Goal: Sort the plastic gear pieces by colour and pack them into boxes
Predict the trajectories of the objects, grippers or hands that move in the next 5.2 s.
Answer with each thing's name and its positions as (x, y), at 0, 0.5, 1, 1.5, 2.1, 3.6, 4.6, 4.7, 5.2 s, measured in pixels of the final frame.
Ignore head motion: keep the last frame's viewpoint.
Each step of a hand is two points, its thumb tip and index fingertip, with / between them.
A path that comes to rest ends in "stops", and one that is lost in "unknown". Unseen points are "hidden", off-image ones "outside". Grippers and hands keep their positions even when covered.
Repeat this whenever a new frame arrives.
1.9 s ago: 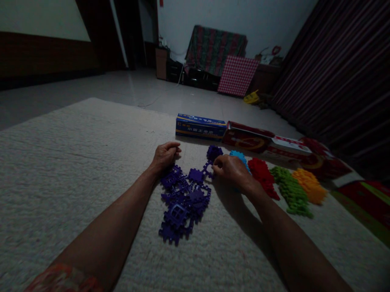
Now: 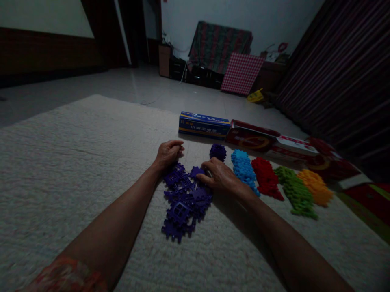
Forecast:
solid purple square gear piece: (197, 173) (198, 172) (218, 161) (217, 160) hidden hidden hidden hidden hidden
left hand: (181, 148)/(184, 143) (182, 147)/(183, 143) (183, 148)/(184, 144) (182, 148)/(184, 144) (181, 148)/(182, 143) (186, 170)/(192, 165) (181, 166)/(187, 161) stops
right hand: (199, 175)/(202, 171) (203, 170)/(201, 167) (228, 160)/(223, 160) (228, 160)/(221, 160) (209, 169)/(205, 168) (213, 192)/(206, 188) (200, 209)/(195, 200) (199, 214)/(190, 205) (195, 220)/(180, 219)

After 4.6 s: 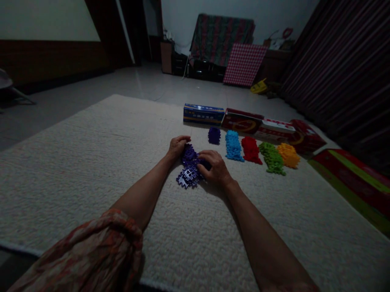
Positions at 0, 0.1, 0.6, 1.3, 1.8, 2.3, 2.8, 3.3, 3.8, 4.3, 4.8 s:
purple window-grid gear piece: (190, 174) (190, 174) (191, 173) (216, 141) (213, 141) (213, 141) (211, 139) hidden hidden hidden hidden
purple square gear piece: hidden hidden hidden hidden hidden hidden hidden (190, 155) (193, 153) (213, 139) (213, 141)
left hand: (186, 142)/(191, 139) (186, 142)/(190, 139) (187, 142)/(191, 139) (187, 133)/(189, 130) stops
right hand: (199, 165)/(196, 159) (199, 167)/(193, 162) (196, 171)/(187, 170) (221, 142)/(217, 139) (217, 141)/(212, 138) (218, 140)/(213, 137) (211, 141)/(207, 137) (189, 161)/(187, 154) (195, 148)/(193, 150) (218, 138)/(213, 137) (218, 140)/(213, 140)

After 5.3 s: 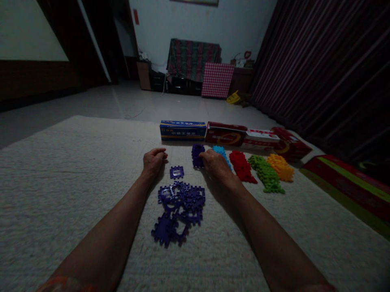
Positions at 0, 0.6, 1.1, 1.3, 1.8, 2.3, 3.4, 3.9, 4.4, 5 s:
purple cut-out gear piece: (177, 172) (177, 172) (176, 172) (185, 166) (198, 164) (199, 163) hidden hidden hidden hidden
purple open-frame gear piece: hidden hidden hidden hidden hidden hidden hidden (179, 191) (181, 179) (183, 179)
right hand: (204, 158)/(198, 159) (183, 174)/(176, 170) (181, 176)/(174, 175) (190, 166)/(183, 165) (204, 163)/(198, 162) (204, 160)/(198, 159) (178, 185)/(173, 183) (179, 188)/(176, 189) (182, 174)/(181, 174) (187, 178)/(182, 177)

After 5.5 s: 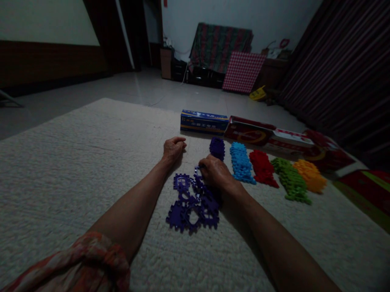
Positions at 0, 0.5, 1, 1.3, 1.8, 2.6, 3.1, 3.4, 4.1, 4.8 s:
purple open-frame gear piece: (200, 172) (217, 157) (216, 157) (215, 157) hidden hidden hidden hidden hidden hidden
solid purple square gear piece: hidden (214, 198) (214, 198) (214, 198) (214, 198) (218, 203) (223, 200) (224, 197) (224, 178) (216, 161)
left hand: (184, 144)/(186, 139) (184, 145)/(186, 140) (184, 144)/(186, 140) (183, 143)/(184, 139) (198, 169)/(197, 162) (192, 181)/(200, 174) (194, 171)/(197, 170) (188, 159)/(189, 156) (186, 157)/(187, 154) (186, 157)/(189, 155)
right hand: (202, 167)/(200, 169) (220, 154)/(216, 151) (219, 156)/(216, 152) (214, 157)/(209, 156) (219, 188)/(212, 181) (215, 211)/(210, 194) (225, 202)/(222, 189) (219, 203)/(221, 193) (230, 179)/(225, 173) (222, 161)/(213, 156)

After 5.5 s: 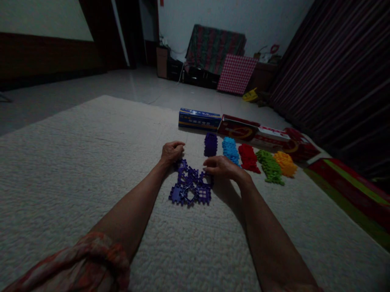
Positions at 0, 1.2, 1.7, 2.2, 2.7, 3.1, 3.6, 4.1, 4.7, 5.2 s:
purple open-frame gear piece: (205, 179) (206, 173) (205, 173) (209, 154) (210, 165) (205, 181) (211, 161) (213, 151) hidden hidden
purple window-grid gear piece: (204, 194) (199, 186) (196, 180) (198, 158) (185, 157) (178, 163) stops
left hand: (183, 147)/(185, 145) (184, 148)/(185, 146) (185, 147)/(186, 145) (198, 151)/(197, 148) (188, 151)/(191, 150) (185, 148)/(185, 150) (181, 145)/(181, 147) (182, 145)/(182, 147) (179, 142)/(179, 142) (178, 142)/(178, 141)
right hand: (207, 169)/(203, 169) (210, 172)/(210, 172) (206, 168)/(208, 171) (211, 149)/(211, 152) (210, 163)/(210, 163) (210, 176)/(209, 177) (213, 157)/(212, 156) (216, 150)/(215, 147) (200, 160)/(195, 157) (191, 173)/(186, 169)

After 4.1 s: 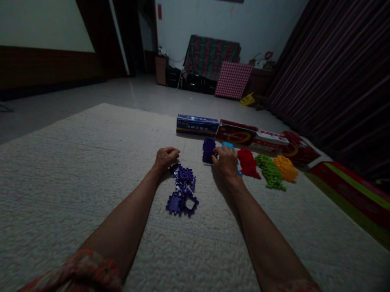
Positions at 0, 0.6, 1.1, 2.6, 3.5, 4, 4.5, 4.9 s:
purple window-grid gear piece: (175, 170) (175, 170) (175, 170) (175, 170) (175, 170) (181, 165) (209, 159) (209, 163)
purple square gear piece: (186, 174) (186, 174) (186, 176) (208, 159) hidden hidden hidden hidden
left hand: (180, 152)/(180, 154) (176, 149)/(176, 148) (176, 149)/(176, 148) (176, 149)/(176, 148) (170, 144)/(171, 143) (171, 146)/(171, 143) stops
right hand: (214, 155)/(213, 153) (198, 166)/(193, 164) (189, 180)/(184, 176) (214, 158)/(208, 155) (182, 170)/(172, 167) (186, 169)/(178, 167) (215, 158)/(209, 154) (213, 162)/(208, 158)

